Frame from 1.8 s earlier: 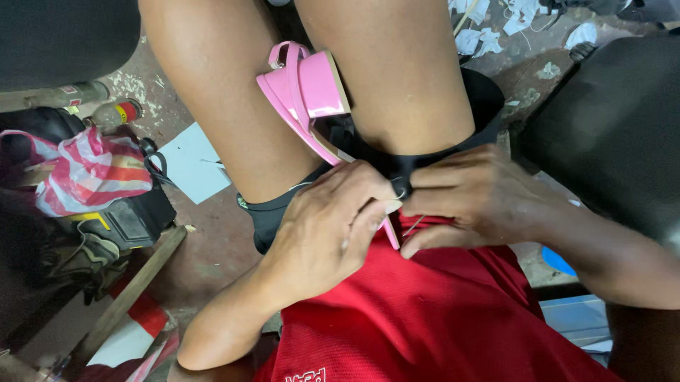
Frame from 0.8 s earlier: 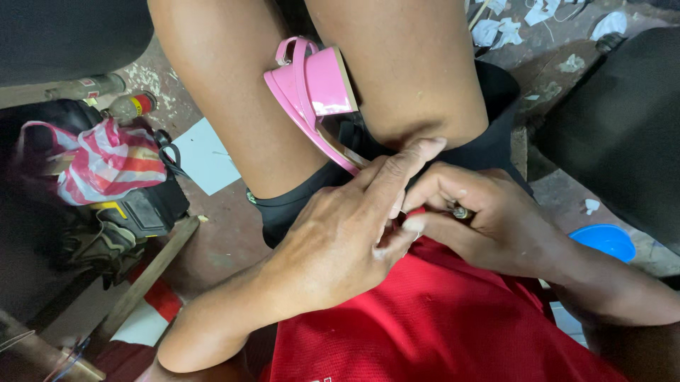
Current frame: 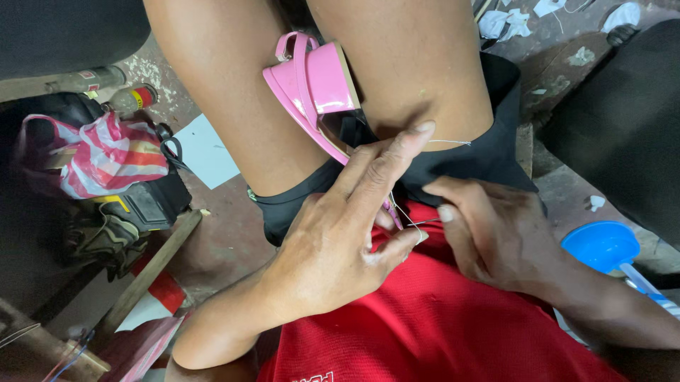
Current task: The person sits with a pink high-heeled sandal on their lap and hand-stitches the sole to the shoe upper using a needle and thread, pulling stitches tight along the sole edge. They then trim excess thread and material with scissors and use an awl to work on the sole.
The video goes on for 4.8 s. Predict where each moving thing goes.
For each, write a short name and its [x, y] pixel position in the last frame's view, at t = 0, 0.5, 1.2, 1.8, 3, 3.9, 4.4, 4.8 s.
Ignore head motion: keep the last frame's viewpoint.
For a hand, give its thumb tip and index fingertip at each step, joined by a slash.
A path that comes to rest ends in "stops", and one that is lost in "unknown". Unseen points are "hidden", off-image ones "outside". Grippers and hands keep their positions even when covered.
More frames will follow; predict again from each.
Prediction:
pink high-heeled sandal: [322, 127] [320, 130] [319, 127] [323, 128] [319, 122] [315, 120] [308, 110] [309, 112]
stitching awl: [441, 211] [427, 208] [413, 202] [402, 198] hidden hidden [415, 120] [415, 125]
white thread: [409, 218] [397, 196] [374, 197] [317, 194] [394, 199] [410, 187] [359, 182] [365, 193]
left hand: [412, 242]/[413, 130] [363, 207]/[355, 195] [336, 205]/[332, 189] [236, 192]/[233, 189] [345, 199]/[342, 196] [375, 207]/[344, 197] [346, 186]/[303, 190] [364, 177]/[343, 182]
right hand: [447, 213]/[444, 189] [395, 254]/[399, 177] [384, 232]/[387, 161] [371, 221]/[369, 167] [411, 208]/[410, 199] [452, 167]/[464, 192] [385, 145]/[403, 165] [390, 143]/[401, 164]

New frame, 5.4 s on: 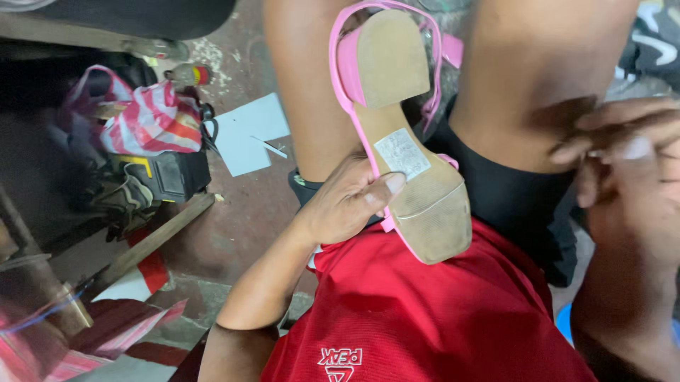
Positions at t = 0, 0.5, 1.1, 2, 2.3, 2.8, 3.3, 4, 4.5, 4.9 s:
pink high-heeled sandal: [398, 138] [356, 89] outside outside outside outside outside [361, 29] [339, 40] [339, 59]
stitching awl: [597, 155] [591, 94] outside outside outside [589, 8] [570, 18] [512, 51] [449, 148] [387, 160]
white thread: [430, 205] [408, 166] [471, 46] [452, 47] [457, 50] [285, 35] [294, 45] [265, 49] [256, 45] [255, 53]
left hand: [394, 182]/[424, 172] [356, 146]/[395, 121] [393, 111]/[398, 99] [398, 106]/[397, 99] [389, 100]/[388, 97] [176, 25]/outside [406, 123]/[405, 114] [357, 94]/[370, 63] [352, 116]/[357, 87] [357, 137]/[358, 114]
right hand: [636, 139]/[611, 154] [457, 173]/[459, 135] [504, 70]/[492, 46] [498, 60]/[496, 47] [499, 67]/[492, 50] [517, 72]/[516, 55] [512, 78]/[506, 71] [453, 110]/[450, 98] [470, 149]/[456, 138] [423, 175]/[400, 154]

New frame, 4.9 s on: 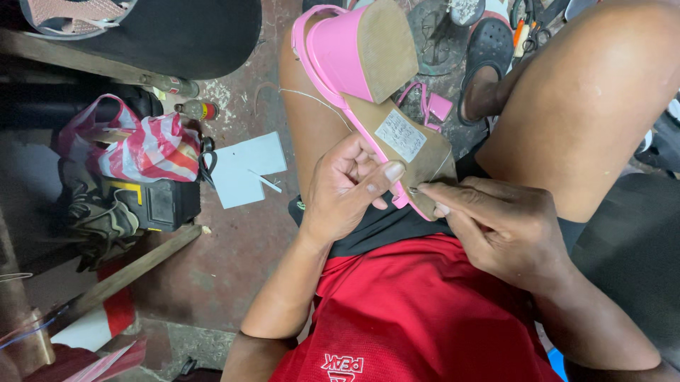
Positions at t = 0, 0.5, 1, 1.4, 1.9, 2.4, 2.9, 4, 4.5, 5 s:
pink high-heeled sandal: [385, 111] [395, 154] [412, 167] [411, 158] [411, 150] [409, 148] [420, 158] [404, 160] [404, 152] [405, 145]
stitching awl: [419, 190] [424, 223] [434, 232] [438, 222] [429, 209] [442, 213] [455, 216] [433, 217] [446, 214] [459, 211]
white thread: [319, 101] [333, 100] [375, 118] [367, 127] [365, 120] [364, 118] [355, 131] [343, 183] [348, 182] [439, 206]
left hand: [394, 170]/[394, 153] [413, 206]/[406, 200] [418, 235]/[419, 209] [421, 230]/[418, 224] [417, 218]/[414, 202] [419, 217]/[411, 198] [309, 172]/[314, 169] [397, 215]/[401, 208] [400, 212]/[404, 207] [400, 202]/[408, 197]
right hand: [448, 203]/[432, 185] [452, 239]/[434, 222] [465, 246]/[444, 226] [465, 234]/[447, 218] [451, 219]/[435, 205] [439, 212]/[438, 209] [464, 216]/[454, 212] [447, 223]/[434, 214] [449, 222]/[441, 217] [461, 219]/[499, 214]

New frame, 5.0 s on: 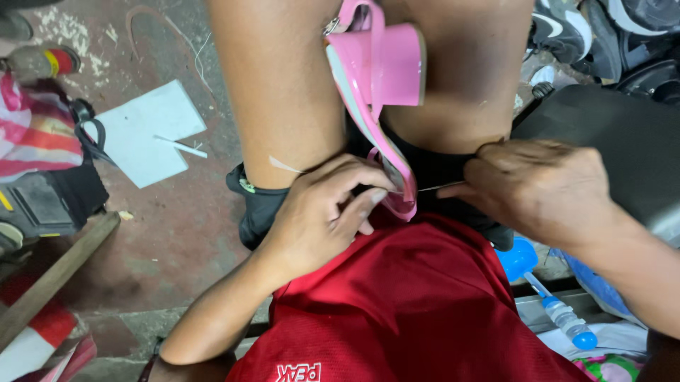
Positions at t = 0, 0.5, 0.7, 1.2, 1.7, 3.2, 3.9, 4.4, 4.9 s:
pink high-heeled sandal: [374, 111] [378, 118] [383, 118] [387, 125] [387, 132] [378, 133] [372, 130] [376, 131] [380, 129]
stitching awl: [446, 187] [442, 203] [440, 209] [435, 224] [482, 229] [451, 222] [427, 211] [441, 212] [454, 214]
white thread: [425, 189] [350, 169] [355, 171] [411, 210] [437, 228] [426, 209] [357, 194] [385, 204] [390, 202]
left hand: [377, 196]/[388, 187] [446, 218]/[447, 199] [435, 217]/[443, 203] [400, 215]/[403, 192] [421, 237]/[466, 182] [382, 206]/[385, 180] [291, 190]/[294, 179] [389, 207]/[360, 213] [363, 221]/[366, 215]
right hand: [449, 196]/[498, 189] [456, 203]/[500, 206] [451, 206]/[493, 206] [419, 216]/[423, 210] [455, 238]/[456, 234] [421, 247]/[434, 189] [392, 236]/[414, 168] [437, 208]/[434, 180] [443, 219]/[446, 208]

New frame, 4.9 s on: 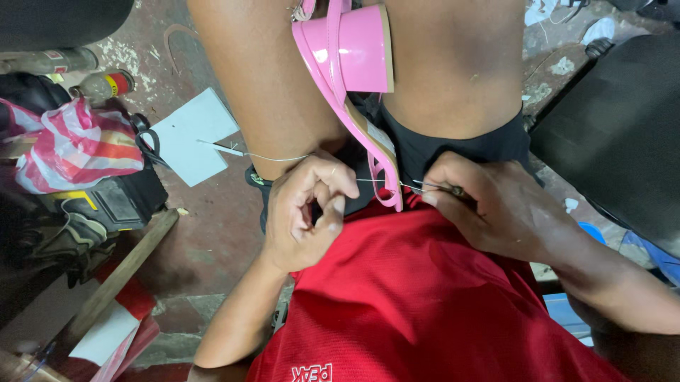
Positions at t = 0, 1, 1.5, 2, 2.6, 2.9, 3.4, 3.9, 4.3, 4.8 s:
pink high-heeled sandal: [351, 104] [340, 85] [344, 106] [348, 122] [331, 128] [324, 141] [343, 138] [359, 134] [354, 128] [367, 117]
stitching awl: [446, 190] [430, 120] [428, 148] [404, 177] [378, 209] [360, 221] [375, 215] [418, 213] [404, 204] [409, 197]
white thread: [372, 180] [381, 163] [404, 176] [397, 191] [371, 192] [376, 197] [378, 205] [308, 161] [297, 156] [306, 189]
left hand: [343, 201]/[341, 195] [359, 172]/[325, 175] [375, 162]/[365, 166] [359, 164]/[368, 154] [334, 168]/[352, 146] [339, 183]/[350, 173] [366, 184]/[361, 187] [393, 232]/[390, 205] [390, 223]/[376, 199] [222, 172]/[231, 179]
right hand: [433, 196]/[437, 184] [399, 135]/[413, 155] [479, 141]/[451, 162] [526, 150]/[485, 147] [410, 220]/[383, 209] [393, 230]/[366, 220] [411, 228]/[381, 211] [457, 227]/[427, 208] [436, 223]/[410, 203] [433, 209]/[418, 199]

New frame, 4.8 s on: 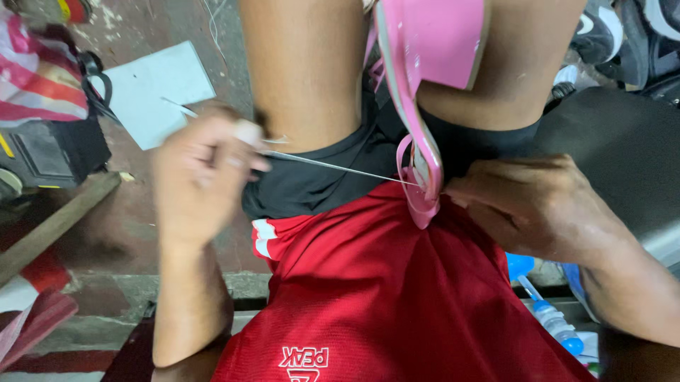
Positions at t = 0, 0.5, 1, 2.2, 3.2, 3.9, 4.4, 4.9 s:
pink high-heeled sandal: [416, 104] [421, 100] [404, 105] [392, 97] [396, 90] [402, 92] [401, 89] [406, 85]
stitching awl: [444, 192] [461, 183] [478, 189] [435, 186] hidden [462, 198] [479, 206] [498, 169]
white thread: [340, 168] [411, 184] [397, 187] [295, 148] [452, 189] [419, 187] [439, 207] [447, 176]
left hand: [250, 132]/[258, 142] [399, 189]/[392, 178] [376, 180]/[387, 172] [393, 188]/[401, 182] [451, 203]/[455, 187] [408, 197]/[425, 161] [437, 213]/[485, 137] [445, 221]/[477, 115]
right hand: [466, 207]/[456, 194] [476, 183]/[461, 173] [460, 192]/[442, 181] [433, 192]/[475, 196] [459, 201]/[506, 197] [446, 207]/[445, 203] [439, 212]/[443, 201] [478, 170]/[496, 167]

